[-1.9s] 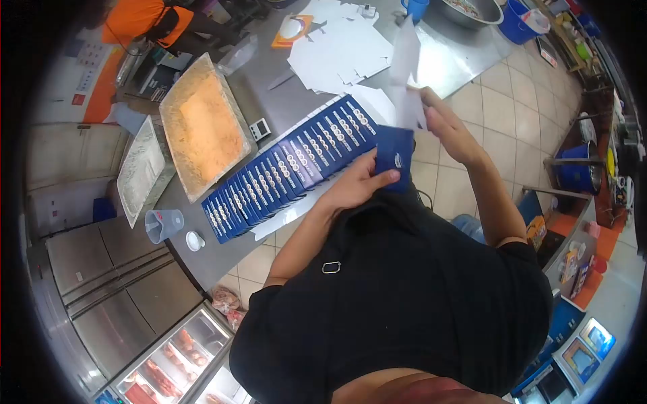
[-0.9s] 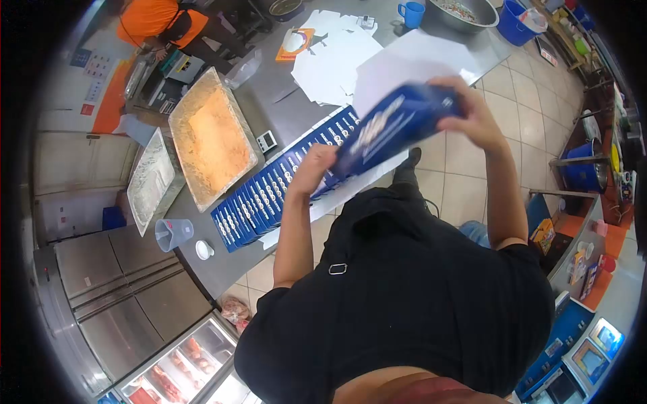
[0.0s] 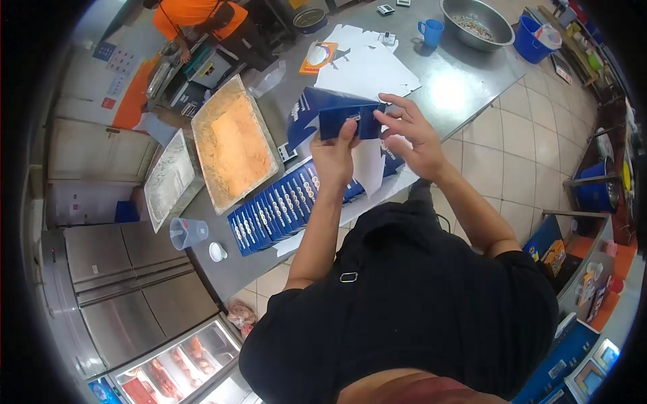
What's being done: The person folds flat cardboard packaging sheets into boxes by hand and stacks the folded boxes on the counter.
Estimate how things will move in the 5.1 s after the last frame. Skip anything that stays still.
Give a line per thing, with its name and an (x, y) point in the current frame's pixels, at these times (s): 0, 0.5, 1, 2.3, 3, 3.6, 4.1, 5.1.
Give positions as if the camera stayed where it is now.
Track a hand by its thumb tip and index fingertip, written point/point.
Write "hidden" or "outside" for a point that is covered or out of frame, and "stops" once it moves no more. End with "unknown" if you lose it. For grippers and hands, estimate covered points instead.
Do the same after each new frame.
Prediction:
blue and white cardboard box: (342, 119) (356, 123) (367, 156) (406, 134) (399, 139) (395, 143) stops
left hand: (352, 122)/(346, 113) (369, 127)/(362, 115) (373, 161)/(370, 113) (369, 132)/(362, 122) (375, 137)/(369, 125) (378, 139)/(369, 126) (379, 138)/(370, 125) (371, 151)/(360, 137)
right hand: (384, 143)/(377, 115) (383, 146)/(382, 133) (396, 157)/(391, 140) (414, 148)/(422, 146) (401, 158)/(410, 154) (403, 172)/(404, 164) (409, 172)/(405, 166) (390, 82)/(406, 71)

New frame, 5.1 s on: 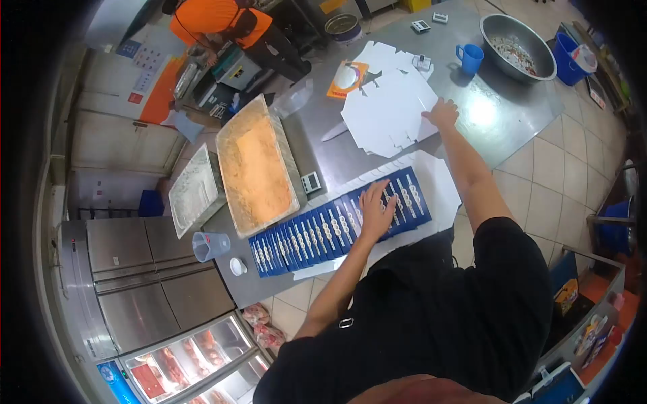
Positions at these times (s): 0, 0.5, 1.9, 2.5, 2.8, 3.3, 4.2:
blue and white cardboard box: (390, 111) (389, 111) (346, 205) (331, 199) (343, 159) (320, 203) (391, 222)
left hand: (394, 199)/(384, 182) (363, 215)/(356, 203) (322, 181)/(329, 177) (361, 193)/(348, 185) (330, 192)/(330, 181) (325, 199)/(320, 189) (401, 248)/(401, 227)
right hand: (423, 113)/(441, 102) (425, 114)/(443, 108) (385, 238)/(376, 206) (385, 242)/(368, 194) (412, 135)/(412, 110) (392, 197)/(378, 181) (425, 229)/(424, 202)

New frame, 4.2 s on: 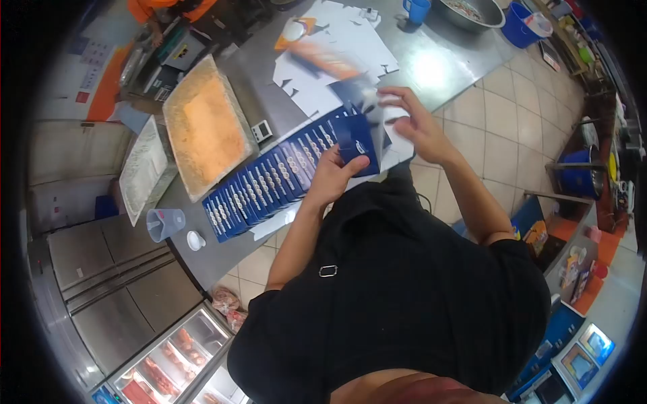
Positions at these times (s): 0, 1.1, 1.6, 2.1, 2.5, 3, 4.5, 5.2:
blue and white cardboard box: (354, 113) (380, 162) (375, 146) (309, 81) (275, 95) (310, 102) (342, 143) (386, 101)
left hand: (366, 159)/(363, 141) (378, 189)/(351, 123) (343, 157)/(345, 128) (337, 112)/(308, 94) (297, 128)/(281, 112) (313, 108)/(308, 99) (344, 156)/(339, 107) (344, 123)/(341, 98)
right hand: (390, 121)/(385, 101) (393, 158)/(376, 144) (406, 179)/(384, 128) (343, 139)/(356, 75) (361, 124)/(349, 118) (348, 128)/(338, 103) (362, 136)/(350, 117) (428, 111)/(413, 77)

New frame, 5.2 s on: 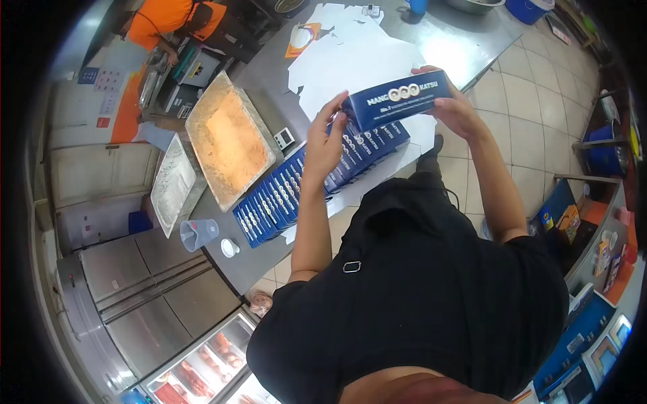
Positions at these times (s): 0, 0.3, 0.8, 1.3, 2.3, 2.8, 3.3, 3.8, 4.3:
blue and white cardboard box: (394, 96) (399, 105) (412, 110) (398, 109) (397, 107) (397, 108) (396, 108) (395, 111) (403, 114)
left hand: (357, 123)/(351, 99) (374, 109)/(360, 82) (372, 102)/(358, 93) (377, 107)/(364, 95) (387, 111)/(367, 93) (388, 111)/(370, 93) (388, 112)/(368, 94) (387, 112)/(367, 94) (391, 108)/(381, 87)
right hand: (437, 101)/(419, 69) (427, 115)/(422, 77) (418, 126)/(430, 126) (402, 124)/(412, 125) (416, 134)/(418, 131) (419, 138)/(415, 128) (417, 137)/(413, 130) (420, 140)/(416, 136) (368, 61)/(381, 44)

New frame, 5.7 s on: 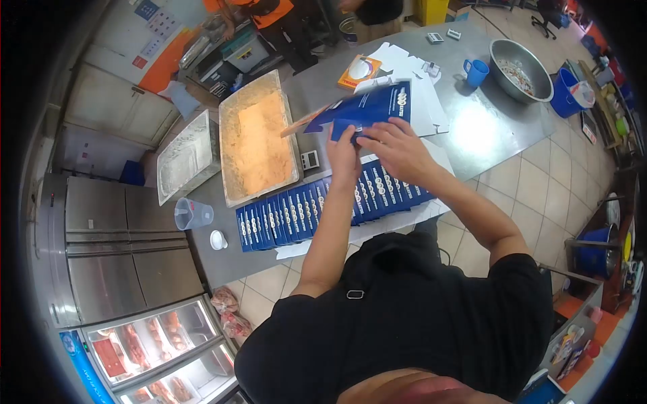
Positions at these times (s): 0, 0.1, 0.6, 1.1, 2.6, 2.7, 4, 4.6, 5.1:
blue and white cardboard box: (362, 111) (369, 104) (353, 142) (375, 130) (441, 165) (435, 158) (384, 173) (401, 172) (402, 192)
left hand: (352, 126)/(344, 118) (350, 129)/(344, 119) (371, 143)/(365, 131) (399, 177)/(394, 159) (366, 209)/(380, 198) (384, 204)/(389, 191) (386, 170)/(381, 155) (400, 203)/(395, 194) (402, 210)/(415, 164)
right hand: (382, 155)/(365, 143) (398, 148)/(382, 131) (423, 168)/(403, 150) (420, 182)/(421, 149) (491, 170)/(482, 135) (486, 151)/(479, 126) (407, 199)/(405, 179) (422, 206)/(426, 172) (427, 203)/(427, 189)

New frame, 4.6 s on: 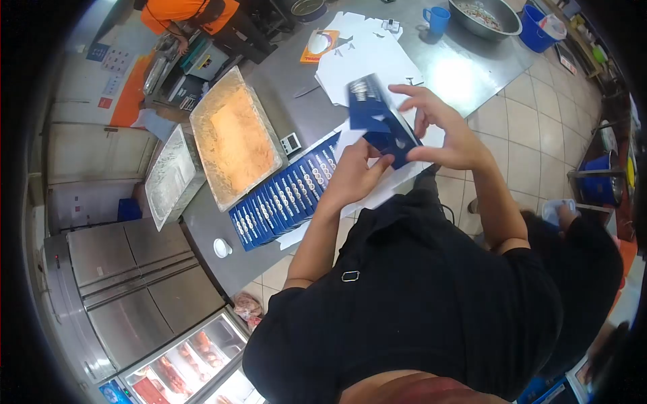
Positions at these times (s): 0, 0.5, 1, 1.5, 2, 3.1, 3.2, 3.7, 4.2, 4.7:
blue and white cardboard box: (379, 126) (390, 147) (430, 136) (445, 104) (420, 119) (416, 118) (415, 119) (415, 121) (411, 120) (410, 119)
left hand: (386, 158)/(379, 151) (391, 166)/(391, 114) (382, 156)/(396, 143) (375, 102)/(367, 89) (388, 116)/(381, 106) (396, 121)/(382, 106) (397, 120)/(386, 105) (396, 122)/(393, 104) (395, 120)/(392, 102) (342, 138)/(330, 125)
right hand: (409, 155)/(403, 117) (414, 152)/(411, 136) (467, 116)/(435, 110) (453, 119)/(459, 116) (417, 141)/(428, 139) (425, 152)/(426, 146) (426, 153)/(427, 145) (427, 152)/(426, 146) (429, 158)/(421, 154) (391, 73)/(409, 65)

